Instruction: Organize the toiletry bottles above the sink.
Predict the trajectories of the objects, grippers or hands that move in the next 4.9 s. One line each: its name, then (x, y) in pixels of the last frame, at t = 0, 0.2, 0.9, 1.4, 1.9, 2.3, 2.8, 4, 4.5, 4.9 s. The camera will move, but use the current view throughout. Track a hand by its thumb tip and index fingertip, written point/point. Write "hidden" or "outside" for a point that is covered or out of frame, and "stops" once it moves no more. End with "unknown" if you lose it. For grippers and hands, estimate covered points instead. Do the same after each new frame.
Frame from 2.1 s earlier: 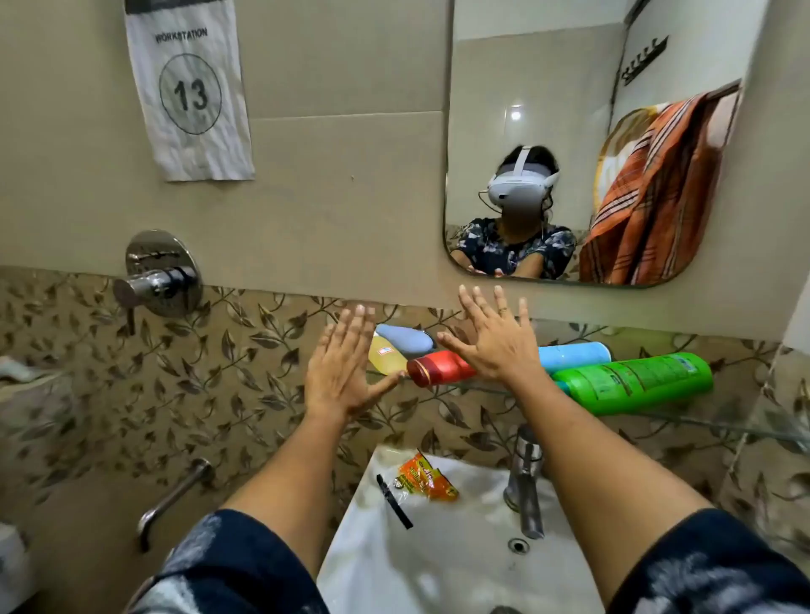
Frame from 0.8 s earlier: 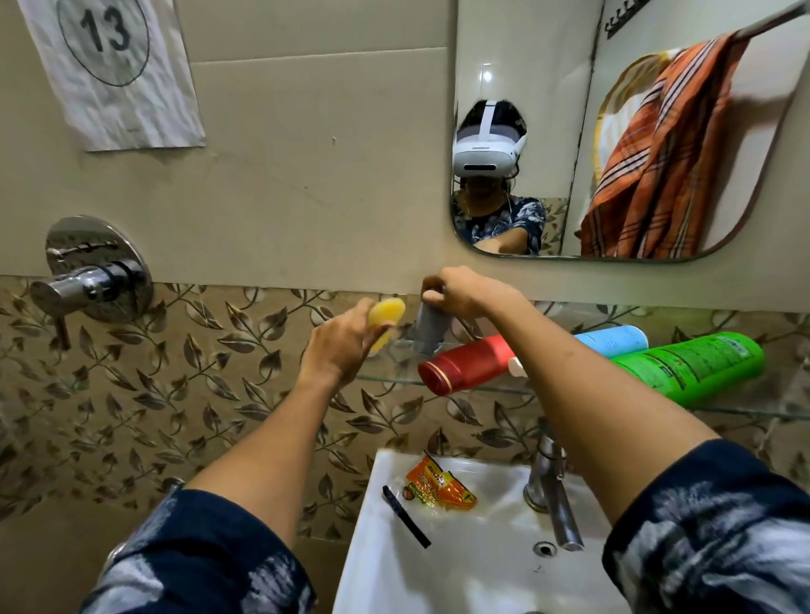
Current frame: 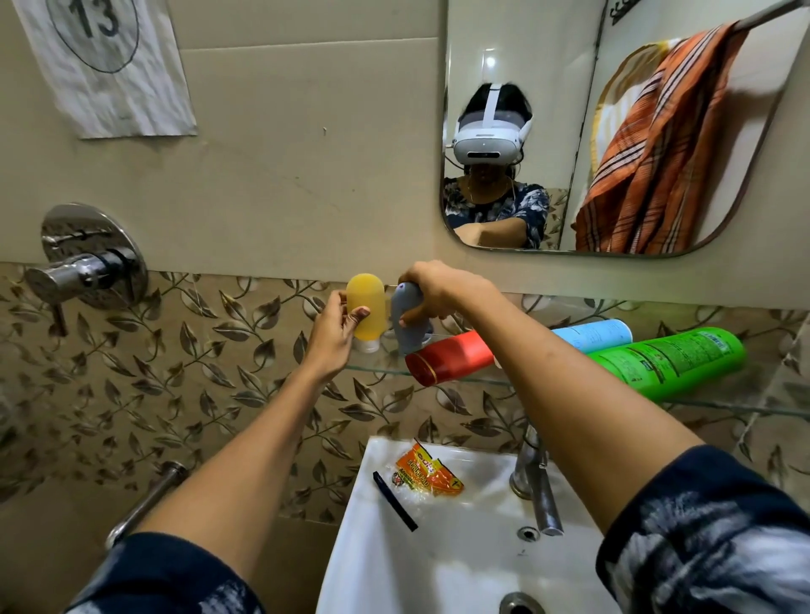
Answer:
small lavender squeeze bottle: (408, 318) (414, 315) (424, 309) stops
red shampoo bottle: (456, 357) (456, 357) (456, 357) (494, 340) (497, 340) (500, 343) (469, 328) (487, 302) (482, 287) (482, 287)
light blue pump bottle: (585, 337) (585, 337) (585, 337) (559, 343) (561, 343) (579, 310) (573, 300) (579, 301) (587, 289) (587, 289)
left hand: (366, 305)/(359, 303) (363, 306)/(357, 305) (393, 266)/(366, 250) (492, 343)/(473, 327) (490, 372)/(482, 342) (486, 375)/(488, 344) (468, 320)/(479, 291) (532, 261)/(572, 200) (557, 299)/(571, 285) (589, 354)/(630, 340)
right hand: (399, 325)/(400, 302) (408, 321)/(407, 295) (458, 318)/(463, 282) (534, 363)/(534, 331) (556, 367)/(534, 326) (543, 308)/(545, 282) (549, 285)/(555, 267) (552, 294)/(561, 268) (593, 335)/(599, 290) (652, 409)/(632, 338)

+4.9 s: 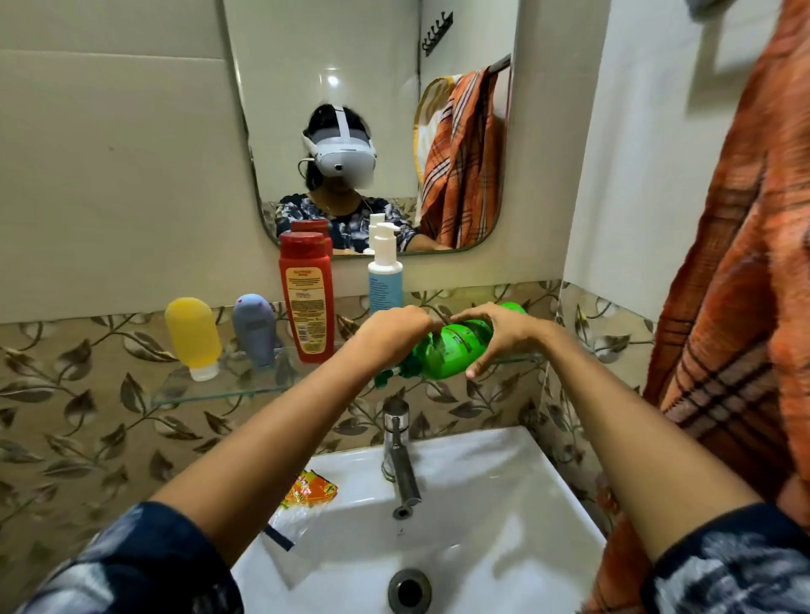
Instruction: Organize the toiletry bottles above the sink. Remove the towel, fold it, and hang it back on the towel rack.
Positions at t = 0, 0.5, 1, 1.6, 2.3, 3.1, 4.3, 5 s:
large green pump bottle: (458, 346) (467, 350) (478, 288) (469, 272) stops
orange plaid towel: (740, 297) (740, 297) (740, 297) (740, 297) (740, 297) (740, 297) (740, 297) outside
left hand: (412, 338)/(442, 321) (416, 352)/(451, 331) (441, 284)/(451, 269) (462, 273)/(451, 247) (465, 306)/(454, 286) (488, 299)/(459, 259) (734, 221)/(737, 218) (740, 285)/(761, 305)
right hand: (466, 374)/(449, 319) (475, 374)/(460, 322) (472, 318)/(466, 287) (468, 271)/(468, 269) (474, 267)/(464, 273) (506, 273)/(504, 271) (781, 211)/(726, 187) (767, 282)/(805, 263)

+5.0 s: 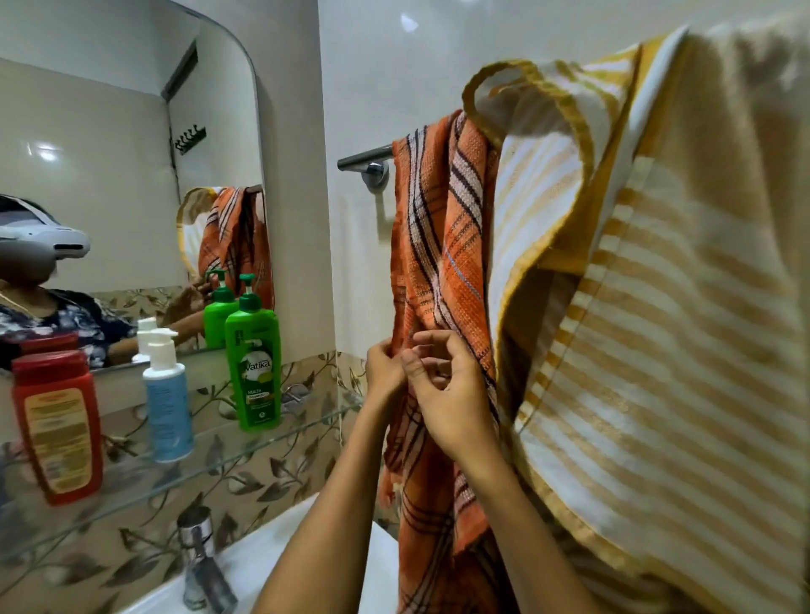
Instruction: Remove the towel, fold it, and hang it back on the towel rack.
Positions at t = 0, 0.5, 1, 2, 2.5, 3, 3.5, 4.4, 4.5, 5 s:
orange plaid towel: (440, 335) (408, 382) (468, 533) outside outside (511, 592) outside hidden outside hidden
yellow and white striped towel: (652, 323) (652, 323) (652, 323) (652, 323) (535, 354) (610, 380) (654, 576) outside stops
left hand: (414, 342)/(423, 351) (349, 406)/(365, 414) outside/(498, 558) unknown
right hand: (400, 345)/(409, 335) (388, 387)/(333, 340) (460, 442)/(419, 435) outside outside unknown

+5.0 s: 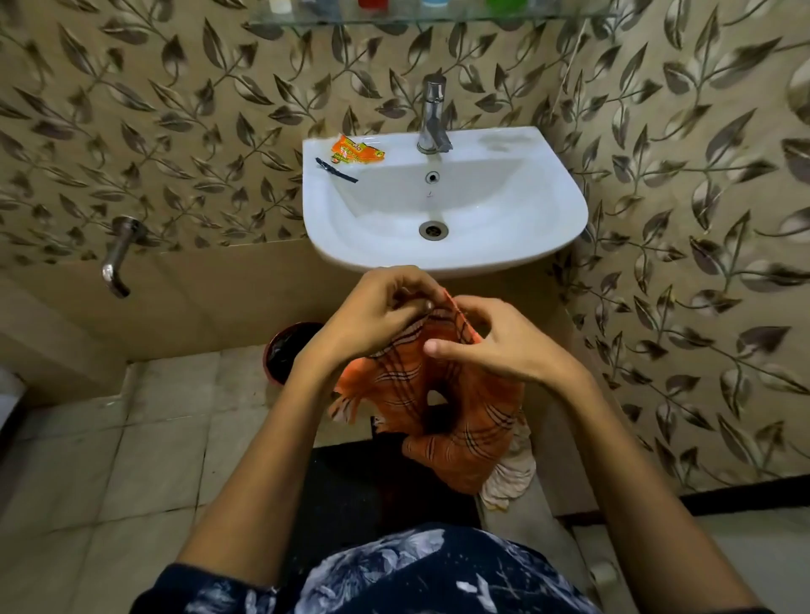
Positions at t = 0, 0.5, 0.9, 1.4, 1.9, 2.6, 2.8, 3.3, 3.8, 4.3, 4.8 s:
orange plaid towel: (443, 399) (447, 397) (448, 409) (436, 411) (428, 419) (434, 427) (435, 428) (419, 394) (440, 408) (425, 415) (435, 423)
left hand: (426, 303)/(442, 299) (410, 331)/(432, 335) (407, 340)/(428, 333) (405, 367)/(418, 319) (421, 349)/(410, 293) (420, 332)/(425, 348) (433, 351)/(424, 359) (389, 273)/(391, 276) (431, 346)/(432, 332) (412, 323)/(397, 304) (452, 356)/(441, 340)
right hand: (428, 336)/(435, 330) (481, 287)/(480, 305) (437, 318)/(432, 324) (432, 330)/(426, 327) (432, 369)/(399, 315) (426, 359)/(440, 329) (429, 360)/(449, 330) (433, 354)/(432, 373) (426, 334)/(427, 347) (450, 361)/(442, 373) (427, 329)/(420, 340)

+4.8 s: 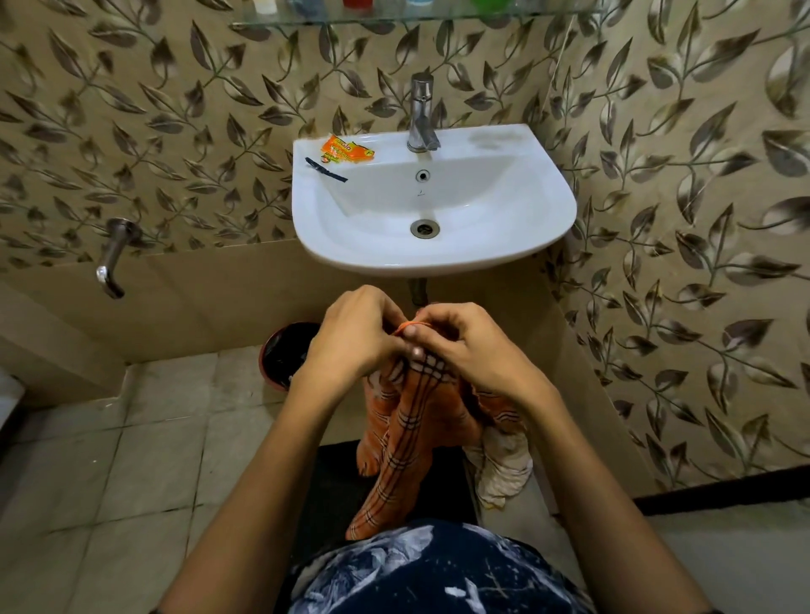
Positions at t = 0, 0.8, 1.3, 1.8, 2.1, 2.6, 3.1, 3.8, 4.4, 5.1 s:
orange plaid towel: (411, 418) (381, 406) (401, 420) (394, 408) (393, 417) (378, 412) (368, 413) (375, 419) (364, 411) (373, 403)
left hand: (429, 351)/(419, 335) (392, 327)/(354, 292) (399, 322)/(392, 322) (384, 323)/(355, 294) (414, 347)/(403, 328) (384, 304)/(378, 302) (401, 344)/(377, 318) (380, 317)/(370, 322) (391, 321)/(379, 323) (389, 333)/(369, 312)
right hand: (403, 324)/(397, 335) (403, 348)/(397, 356) (393, 330)/(387, 336) (406, 346)/(410, 361) (393, 335)/(392, 346) (411, 360)/(402, 358) (383, 333)/(372, 354) (425, 336)/(416, 332) (384, 317)/(380, 316) (385, 322)/(386, 336)

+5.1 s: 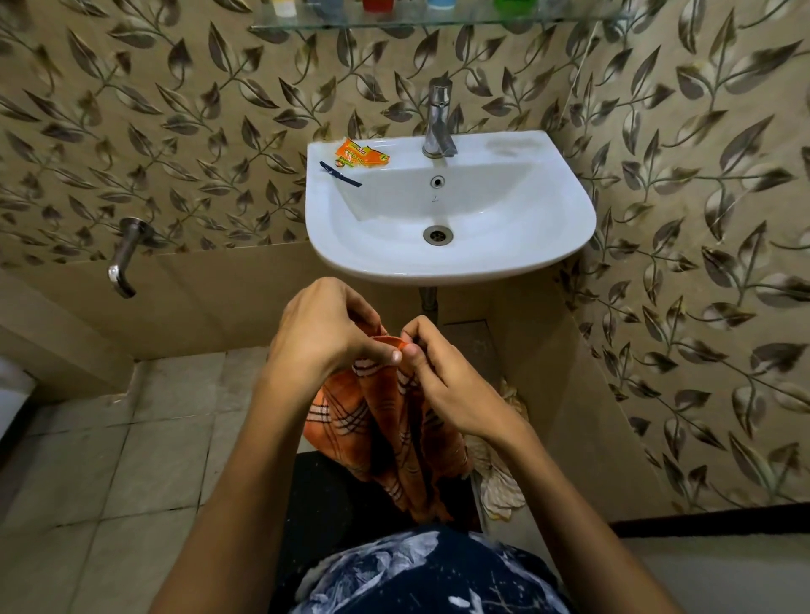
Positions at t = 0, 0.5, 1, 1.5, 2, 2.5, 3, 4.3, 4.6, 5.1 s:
orange plaid towel: (389, 424) (390, 421) (382, 425) (399, 431) (397, 426) (404, 430) (415, 418) (407, 423) (405, 445) (411, 444)
left hand: (407, 352)/(385, 328) (398, 316)/(387, 325) (399, 346)/(371, 327) (402, 321)/(401, 337) (400, 319)/(379, 319) (448, 356)/(420, 337) (382, 291)/(381, 297) (386, 293)/(368, 317) (430, 345)/(398, 318) (407, 330)/(392, 342)
right hand: (402, 339)/(403, 353) (414, 356)/(400, 335) (429, 344)/(402, 346) (409, 333)/(415, 331) (435, 324)/(439, 345) (409, 318)/(409, 344) (426, 381)/(452, 376) (462, 318)/(451, 320) (411, 345)/(399, 344) (433, 352)/(431, 349)

